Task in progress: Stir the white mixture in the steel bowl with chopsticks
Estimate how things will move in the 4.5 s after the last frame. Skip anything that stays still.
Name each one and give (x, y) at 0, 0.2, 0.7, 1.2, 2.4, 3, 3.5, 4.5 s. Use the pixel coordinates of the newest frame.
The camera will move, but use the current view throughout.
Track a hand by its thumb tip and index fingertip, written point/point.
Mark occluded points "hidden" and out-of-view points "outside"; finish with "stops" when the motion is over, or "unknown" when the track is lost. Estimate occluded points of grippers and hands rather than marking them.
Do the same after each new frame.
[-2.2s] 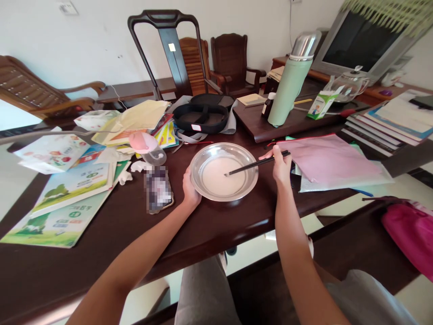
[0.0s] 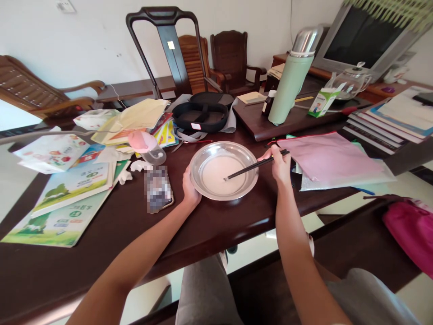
pair of black chopsticks: (257, 164) (247, 163) (254, 159) (259, 162) (250, 161) (260, 164) (253, 166) (248, 163)
right hand: (272, 143)/(267, 160) (260, 149)/(258, 161) (269, 144)/(264, 158) (275, 142)/(268, 159) (265, 146)/(260, 160) (275, 141)/(269, 159) (266, 145)/(263, 161) (261, 148)/(257, 160)

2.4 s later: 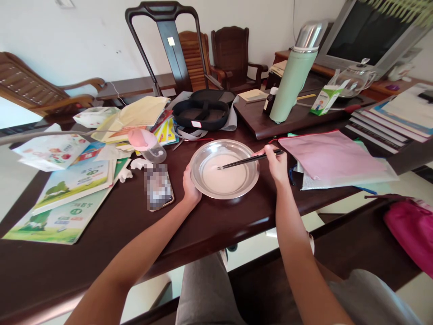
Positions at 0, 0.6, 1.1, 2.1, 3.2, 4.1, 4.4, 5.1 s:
pair of black chopsticks: (251, 160) (261, 163) (253, 165) (249, 161) (248, 165) (250, 161) (247, 164) (256, 162)
right hand: (266, 144)/(261, 158) (277, 139)/(270, 158) (267, 143)/(264, 160) (262, 146)/(258, 158) (261, 147)/(258, 160) (264, 145)/(260, 158) (260, 148)/(256, 160) (270, 142)/(267, 159)

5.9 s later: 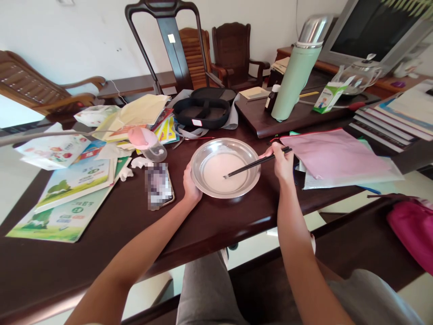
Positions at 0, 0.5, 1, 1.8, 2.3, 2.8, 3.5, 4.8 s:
pair of black chopsticks: (258, 162) (251, 164) (248, 162) (248, 163) (250, 159) (257, 158) (248, 161) (254, 158)
right hand: (273, 140)/(268, 157) (263, 145)/(261, 158) (260, 147)/(259, 159) (260, 148)/(260, 160) (263, 145)/(261, 158) (272, 141)/(266, 156) (260, 147)/(258, 158) (269, 142)/(265, 156)

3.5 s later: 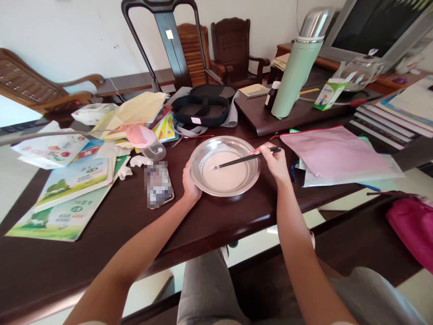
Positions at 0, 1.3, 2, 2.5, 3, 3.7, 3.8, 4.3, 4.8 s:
pair of black chopsticks: (247, 159) (254, 156) (248, 158) (252, 156) (260, 158) (251, 157) (260, 158) (255, 161) (249, 161)
right hand: (260, 145)/(258, 156) (268, 140)/(265, 154) (260, 145)/(257, 156) (267, 141)/(263, 154) (275, 138)/(269, 154) (266, 141)/(263, 154) (275, 136)/(269, 154) (270, 139)/(268, 156) (262, 144)/(261, 157)

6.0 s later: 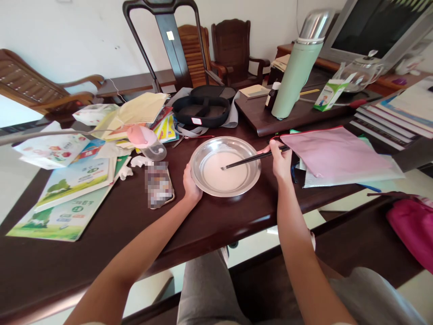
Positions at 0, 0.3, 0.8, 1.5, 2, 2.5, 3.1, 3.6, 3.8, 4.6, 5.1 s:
pair of black chopsticks: (256, 157) (257, 156) (261, 158) (249, 159) (255, 157) (261, 159) (247, 161) (250, 157) (259, 160) (258, 161) (249, 163)
right hand: (271, 139)/(266, 155) (273, 137)/(267, 154) (276, 136)/(271, 154) (262, 144)/(262, 157) (270, 139)/(267, 155) (275, 137)/(271, 155) (260, 146)/(261, 158) (263, 143)/(260, 155) (273, 138)/(268, 156) (272, 139)/(267, 156) (261, 146)/(260, 158)

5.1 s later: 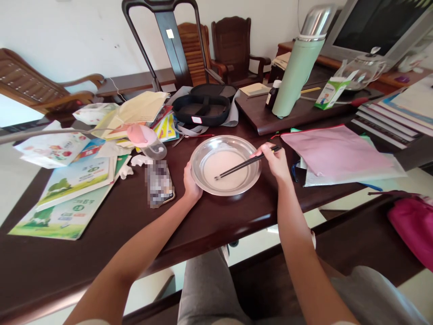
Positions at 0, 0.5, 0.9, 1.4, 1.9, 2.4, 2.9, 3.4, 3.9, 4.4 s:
pair of black chopsticks: (249, 162) (248, 158) (251, 156) (258, 158) (255, 162) (248, 162) (251, 157) (259, 156) (258, 160) (251, 162)
right hand: (261, 144)/(260, 157) (262, 144)/(258, 155) (264, 141)/(263, 155) (272, 138)/(268, 154) (267, 140)/(264, 156) (260, 144)/(257, 156) (264, 142)/(261, 154) (273, 137)/(268, 153) (272, 139)/(267, 155) (263, 143)/(263, 157)

